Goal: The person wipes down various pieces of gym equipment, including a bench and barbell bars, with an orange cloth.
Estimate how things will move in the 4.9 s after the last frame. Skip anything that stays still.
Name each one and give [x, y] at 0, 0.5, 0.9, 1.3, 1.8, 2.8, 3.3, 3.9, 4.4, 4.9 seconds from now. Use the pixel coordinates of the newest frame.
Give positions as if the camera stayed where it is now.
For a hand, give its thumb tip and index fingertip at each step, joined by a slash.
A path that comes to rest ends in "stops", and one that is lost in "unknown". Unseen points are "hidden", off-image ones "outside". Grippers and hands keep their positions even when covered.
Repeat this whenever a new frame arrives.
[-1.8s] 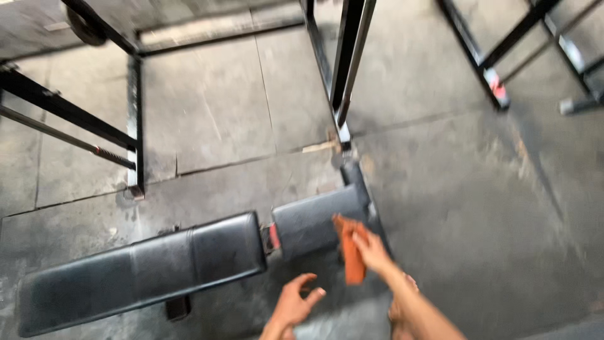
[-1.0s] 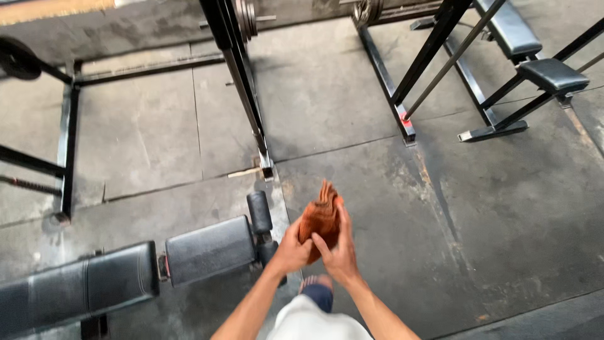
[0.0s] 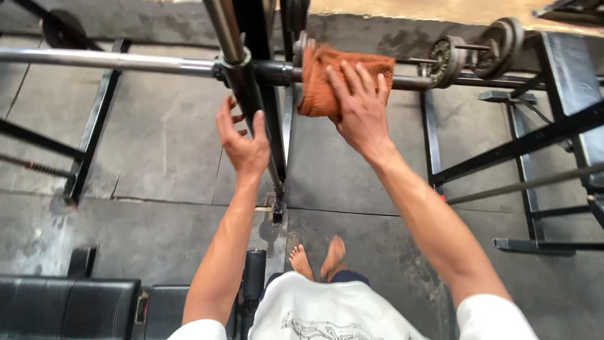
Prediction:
orange cloth: [342, 83] [317, 78] [326, 75] [357, 85] [357, 80] [310, 82] [383, 85] [244, 85] [238, 75] [251, 106]
left hand: [258, 113]/[232, 97] [256, 106]/[232, 95] [257, 108]/[231, 95] [295, 77]/[298, 57] [291, 70]/[294, 64] [242, 91]/[231, 69] [240, 96]/[227, 69] [218, 107]/[191, 82] [247, 95]/[206, 60] [262, 112]/[221, 98]
right hand: [329, 111]/[331, 69] [297, 78]/[306, 76] [311, 103]/[301, 50] [349, 101]/[347, 75] [352, 99]/[348, 74] [283, 81]/[301, 62] [358, 101]/[360, 68] [221, 98]/[265, 61] [271, 97]/[266, 66] [256, 133]/[263, 99]

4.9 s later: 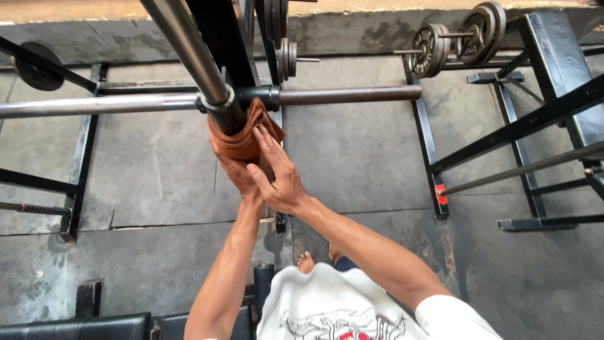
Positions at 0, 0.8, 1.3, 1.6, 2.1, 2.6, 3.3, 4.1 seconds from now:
orange cloth: [242, 136] [239, 131] [238, 127] [217, 37] [202, 55] [218, 36] [340, 81] [389, 72]
left hand: [254, 138]/[209, 129] [240, 125]/[207, 113] [259, 123]/[205, 101] [219, 20]/outside [229, 54]/[141, 30] [218, 22]/[123, 24] [350, 100]/[337, 61] [370, 80]/[352, 67]
right hand: [251, 167]/[254, 132] [239, 176]/[252, 131] [268, 155]/[275, 122] [336, 112]/[354, 85] [344, 123]/[357, 89] [345, 126]/[358, 89] [371, 126]/[379, 68] [418, 74]/[411, 57]

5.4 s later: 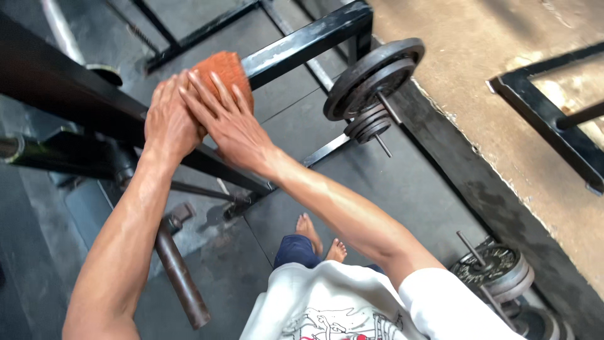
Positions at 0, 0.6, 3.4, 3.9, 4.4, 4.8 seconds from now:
orange cloth: [215, 87] [329, 31] [334, 22] [295, 40] [273, 51] [328, 21]
left hand: [202, 124]/[194, 74] [133, 175]/[115, 199] unknown
right hand: [219, 145]/[184, 92] [304, 72]/[313, 13] [332, 62]/[309, 10] [295, 72]/[271, 23] [270, 73]/[246, 33] [321, 56]/[307, 2]

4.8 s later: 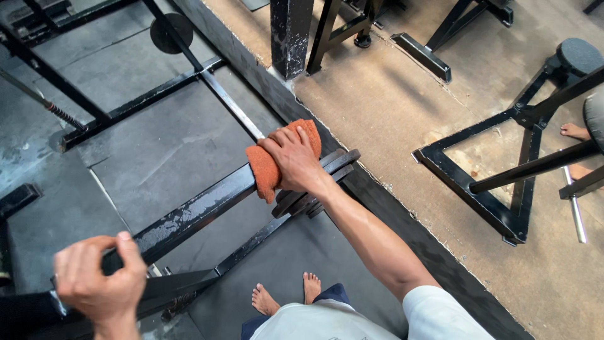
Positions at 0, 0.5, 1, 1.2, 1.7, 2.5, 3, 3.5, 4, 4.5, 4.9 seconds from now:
orange cloth: [281, 158] [196, 213] [270, 166] [221, 194] [290, 149] [291, 156] [347, 149] [353, 160] [343, 166] [334, 216] [340, 215]
left hand: [117, 232]/[118, 247] [139, 225]/[127, 240] [137, 219]/[124, 246] [137, 218]/[122, 243] [136, 216]/[122, 241] [144, 222]/[128, 247] [135, 224]/[126, 242] [274, 175]/[258, 166] [279, 169]/[256, 161] [275, 169]/[252, 162] [283, 165]/[253, 159]
right hand: [276, 188]/[259, 142] [195, 226]/[163, 205] [249, 211]/[243, 150] [216, 217]/[188, 181] [288, 175]/[268, 133] [283, 189]/[270, 143] [332, 173]/[332, 135] [353, 178]/[341, 146] [338, 198]/[329, 161] [329, 246]/[321, 215] [330, 233]/[330, 204]

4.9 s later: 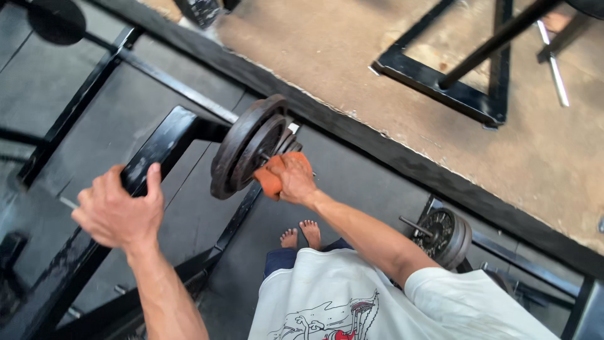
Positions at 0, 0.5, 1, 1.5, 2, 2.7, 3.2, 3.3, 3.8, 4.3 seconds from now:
orange cloth: [281, 174] [303, 186] [396, 271] outside outside outside outside outside outside outside
left hand: [155, 162]/[122, 166] [148, 163]/[120, 164] [302, 182]/[297, 178] [451, 336]/[458, 329] outside outside outside outside outside outside
right hand: [277, 196]/[267, 166] [303, 200]/[288, 181] [401, 279]/[396, 245] outside outside outside outside outside outside outside

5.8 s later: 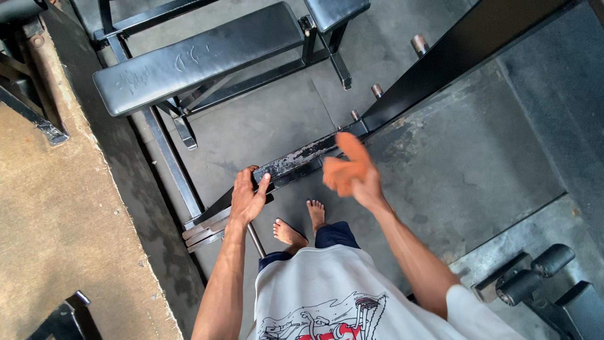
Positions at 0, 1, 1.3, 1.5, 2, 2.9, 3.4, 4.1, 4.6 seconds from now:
orange cloth: [345, 165] [496, 70] [405, 132] [482, 78] [475, 74] [594, 2] [502, 45] [489, 42] outside
left hand: [268, 174]/[259, 169] [461, 123]/[417, 94] [492, 94]/[457, 70] [500, 78]/[468, 52] [448, 76]/[427, 64] [452, 86]/[416, 92] outside outside outside
right hand: [355, 175]/[359, 146] [470, 87]/[548, 31] [404, 135]/[428, 106] [460, 105]/[487, 83] [466, 82]/[493, 44] [594, 13]/outside [508, 69]/[499, 34] [504, 59]/[482, 30] outside

